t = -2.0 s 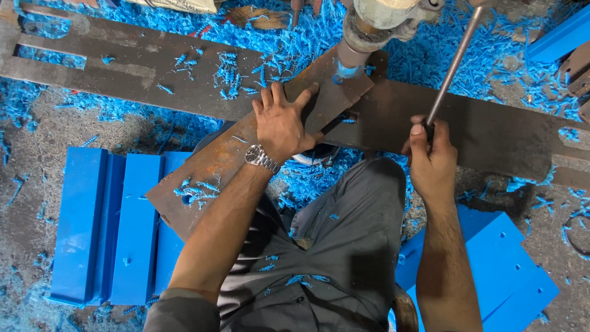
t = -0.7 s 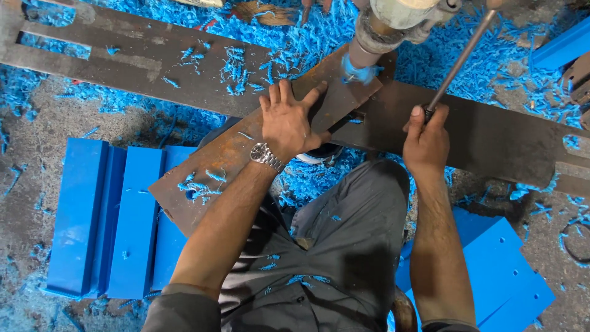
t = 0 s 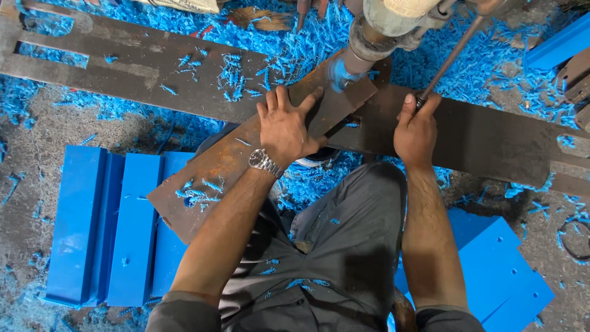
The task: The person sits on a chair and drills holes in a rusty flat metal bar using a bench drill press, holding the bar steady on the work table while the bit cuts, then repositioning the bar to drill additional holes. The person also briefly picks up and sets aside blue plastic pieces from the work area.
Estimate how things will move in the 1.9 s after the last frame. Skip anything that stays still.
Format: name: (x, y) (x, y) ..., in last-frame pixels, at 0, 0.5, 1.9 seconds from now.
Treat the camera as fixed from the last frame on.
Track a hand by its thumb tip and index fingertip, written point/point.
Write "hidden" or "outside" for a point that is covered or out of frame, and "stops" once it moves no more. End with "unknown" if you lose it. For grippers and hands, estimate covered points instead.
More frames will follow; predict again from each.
drill press feed handle: (450, 57) (449, 56) (467, 27)
right hand: (408, 100)/(422, 98) (409, 89)/(429, 83) (417, 44)/(458, 28)

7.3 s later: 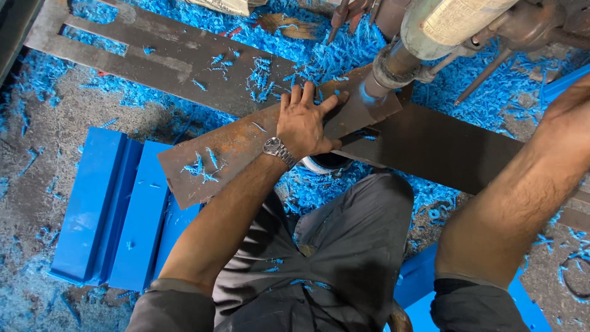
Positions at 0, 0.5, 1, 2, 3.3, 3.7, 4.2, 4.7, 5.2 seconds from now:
rusty flat metal bar with holes: (281, 136) (284, 138) (284, 140) (273, 211) (294, 274) (298, 230) (305, 222) (315, 222) (311, 244)
blue plastic slab with drilled holes: hidden hidden hidden hidden hidden (288, 297) (303, 290) outside outside
drill press feed handle: hidden hidden (521, 56) (504, 164) stops
left hand: (337, 148)/(342, 95) (339, 151)/(341, 100) (339, 152)/(344, 100) (322, 245)/(355, 212) (298, 313)/(336, 280) (305, 283)/(344, 247) (314, 249)/(347, 221) (310, 255)/(351, 216) (304, 271)/(342, 236)

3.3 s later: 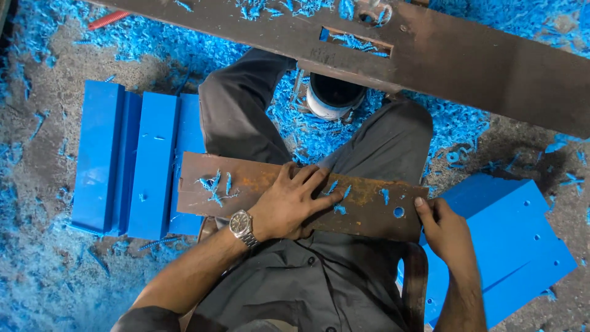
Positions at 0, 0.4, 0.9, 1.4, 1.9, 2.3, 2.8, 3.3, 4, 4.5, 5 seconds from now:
rusty flat metal bar with holes: (302, 197) (302, 150) (308, 134) (318, 135) (316, 157) (337, 165) (337, 162) (314, 170) (264, 164) (271, 164) (288, 181)
blue plastic slab with drilled holes: hidden (296, 206) (311, 200) (383, 236) (557, 281) (532, 289) (519, 292) hidden hidden hidden hidden
plain blue plastic slab: (153, 165) (153, 165) (153, 165) (153, 165) (153, 165) (153, 165) (153, 165) (153, 165) (141, 171) (158, 200) (77, 202)
left hand: (309, 229)/(344, 190) (312, 194)/(349, 149) (320, 165)/(351, 129) (316, 173)/(356, 127) (312, 189)/(348, 148) (360, 196)/(383, 163) (378, 220)/(396, 196) (240, 165)/(230, 146) (172, 179)/(131, 167) (166, 205)/(156, 191) (105, 248)/(87, 202)
right hand: (418, 201)/(426, 213) (440, 152)/(440, 166) (337, 237)/(334, 182) (395, 273)/(399, 229) (508, 320)/(562, 314) (486, 282)/(532, 302) (475, 280)/(520, 304) (415, 209)/(442, 189) (291, 186)/(277, 139) (289, 184)/(280, 141) (307, 196)/(296, 145)

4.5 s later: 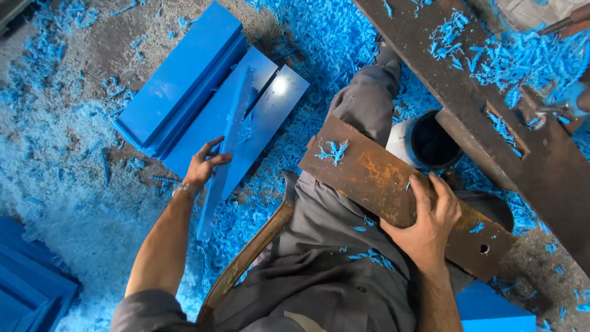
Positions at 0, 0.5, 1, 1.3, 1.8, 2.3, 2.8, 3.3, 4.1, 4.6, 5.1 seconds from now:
rusty flat metal bar with holes: (406, 196) (424, 223) outside outside outside (587, 292) (518, 290) (469, 241) (464, 234) (462, 232) (417, 212)
plain blue plastic slab: (226, 152) (224, 124) (386, 152) (433, 211) (447, 222) (437, 221) (403, 207) hidden hidden hidden hidden
left hand: (228, 160)/(219, 141) (212, 183)/(212, 130) (330, 203)/(358, 158) (398, 245)/(444, 207) (414, 248)/(454, 226) (410, 247)/(450, 227) (388, 176)/(399, 168) (345, 160)/(345, 136) (346, 162)/(349, 135) (403, 231)/(427, 205) (362, 184)/(367, 158)
right hand: (384, 215)/(413, 178) (401, 237)/(435, 193) outside outside outside outside/(579, 327) (467, 298)/(506, 267) (411, 248)/(434, 215) (406, 244)/(431, 209) (403, 243)/(436, 205) (505, 284)/(524, 286)

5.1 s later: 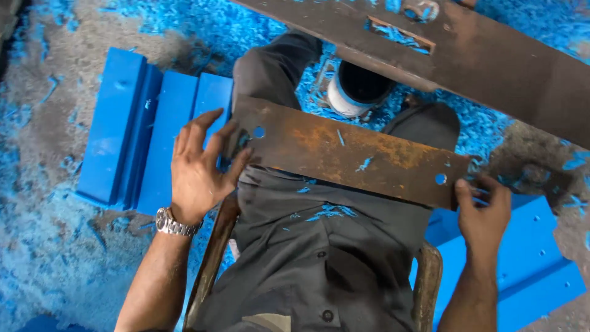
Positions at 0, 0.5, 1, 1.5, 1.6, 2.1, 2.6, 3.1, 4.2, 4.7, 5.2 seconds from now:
rusty flat metal bar with holes: (348, 153) (352, 155) (354, 154) (347, 154) (348, 155) (337, 151) (335, 144) (281, 100) (279, 100) (295, 84) (309, 63)
left hand: (245, 151)/(235, 125) (231, 116)/(235, 110) (248, 136)/(241, 129) (183, 100)/(174, 107) (233, 124)/(227, 121) (333, 116)/(314, 71) (313, 178)/(351, 125) (265, 148)/(288, 82) (320, 128)/(333, 61) (333, 113)/(354, 47) (353, 83)/(366, 12)
right hand: (454, 184)/(474, 179) (445, 187)/(468, 181) (445, 185)/(470, 179) (446, 182)/(469, 179) (447, 181)/(468, 178) (450, 190)/(448, 189) (458, 164)/(444, 163) (408, 98)/(409, 99) (469, 38)/(498, 21) unknown

